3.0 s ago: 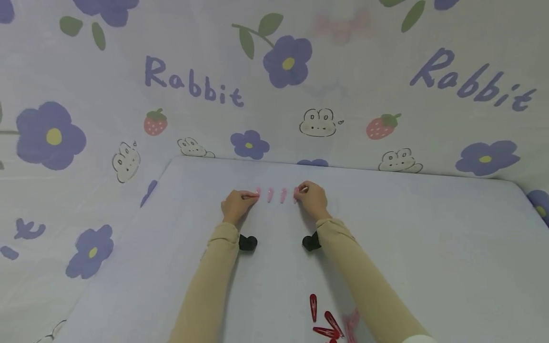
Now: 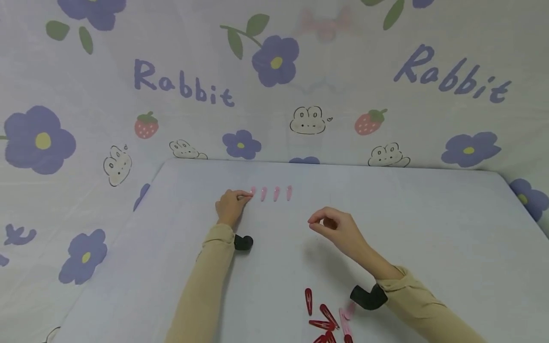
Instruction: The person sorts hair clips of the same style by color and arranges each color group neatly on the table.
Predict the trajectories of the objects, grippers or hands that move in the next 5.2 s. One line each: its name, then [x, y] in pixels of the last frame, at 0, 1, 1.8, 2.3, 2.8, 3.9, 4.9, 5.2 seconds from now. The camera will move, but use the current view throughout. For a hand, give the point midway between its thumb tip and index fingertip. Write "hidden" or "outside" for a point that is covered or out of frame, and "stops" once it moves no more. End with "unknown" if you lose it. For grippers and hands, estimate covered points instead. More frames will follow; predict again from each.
pink hair clip: [350, 308] [350, 308] [348, 302] [348, 300] [347, 296] [322, 236] [309, 201] [305, 196]
right hand: [311, 220] [343, 288] [343, 293] [346, 285] [345, 277] [321, 226] [313, 196] [310, 192]

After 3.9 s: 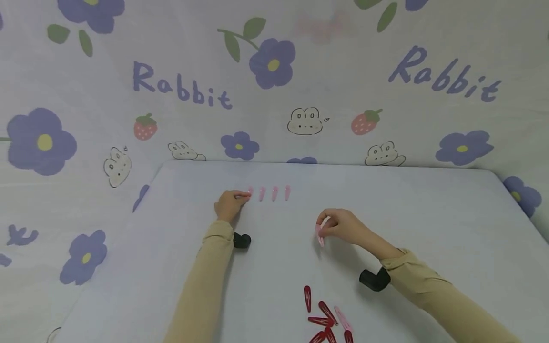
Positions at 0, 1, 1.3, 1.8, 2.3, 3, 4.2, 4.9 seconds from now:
pink hair clip: [319, 234] [306, 200] [303, 195] stops
right hand: [319, 224] [310, 196] [308, 192] [308, 191] [305, 189] [303, 188] [305, 185] [309, 191]

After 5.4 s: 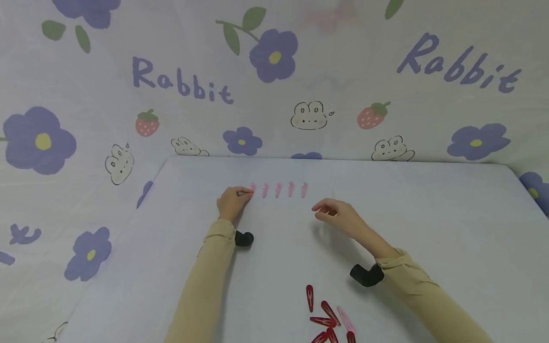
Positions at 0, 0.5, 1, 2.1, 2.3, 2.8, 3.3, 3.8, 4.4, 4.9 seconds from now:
pink hair clip: [345, 318] [345, 318] [345, 318] [343, 294] [342, 296] [347, 288] [343, 277] [332, 261] [327, 213] [322, 194]
right hand: [316, 209] [328, 249] [337, 289] [340, 281] [340, 281] [344, 274] [338, 263] [328, 249] [324, 208] [323, 192]

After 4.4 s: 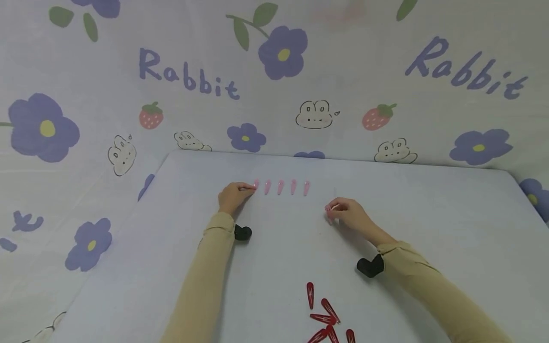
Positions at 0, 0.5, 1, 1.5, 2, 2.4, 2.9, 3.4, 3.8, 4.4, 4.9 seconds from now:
pink hair clip: [329, 212] [325, 194] [319, 188] stops
left hand: [262, 188] [263, 187] [261, 188] [261, 188] [261, 187] [261, 186] [275, 204] [309, 246] [317, 261] [322, 269] [319, 275]
right hand: [327, 207] [326, 191] [321, 186] [321, 186] [331, 184] [334, 217] [342, 256] [336, 275] [331, 281] [328, 290] [330, 290]

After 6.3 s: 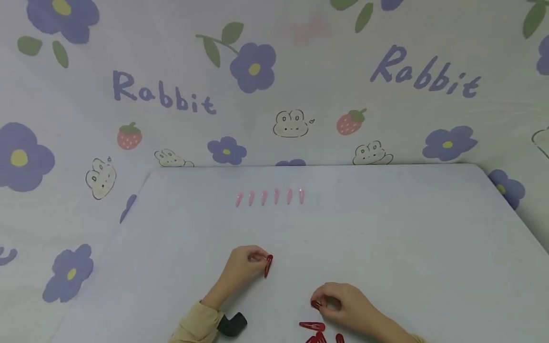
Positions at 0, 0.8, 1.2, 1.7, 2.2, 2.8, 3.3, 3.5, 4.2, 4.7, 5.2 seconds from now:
red hair clip: [268, 265] [230, 226] stops
red hair clip: [317, 306] [317, 305] [317, 305] [316, 304] [317, 305] [319, 302] [313, 290] [307, 278] [268, 241] [255, 229] [248, 222]
left hand: [273, 253] [238, 218] [238, 215] [239, 216] [241, 219] stops
right hand: [317, 293] [318, 291] [318, 291] [318, 291] [318, 291] [316, 287] [312, 277] [307, 266] [275, 233] [263, 222] [257, 215]

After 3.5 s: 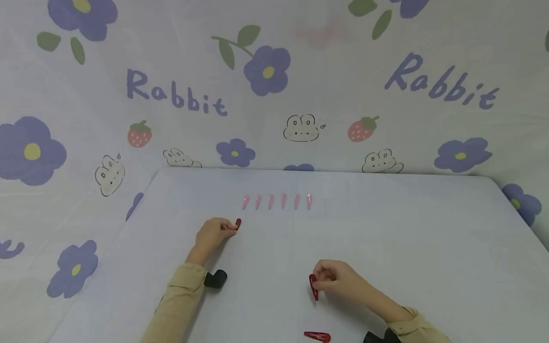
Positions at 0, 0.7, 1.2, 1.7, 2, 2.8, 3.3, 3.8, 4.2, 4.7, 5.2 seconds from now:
red hair clip: [314, 286] [275, 246] [261, 233] [255, 225] stops
right hand: [315, 273] [283, 237] [270, 226] [264, 219] [262, 219] [263, 220] [261, 221] [270, 218] [296, 235] [322, 282] [324, 311]

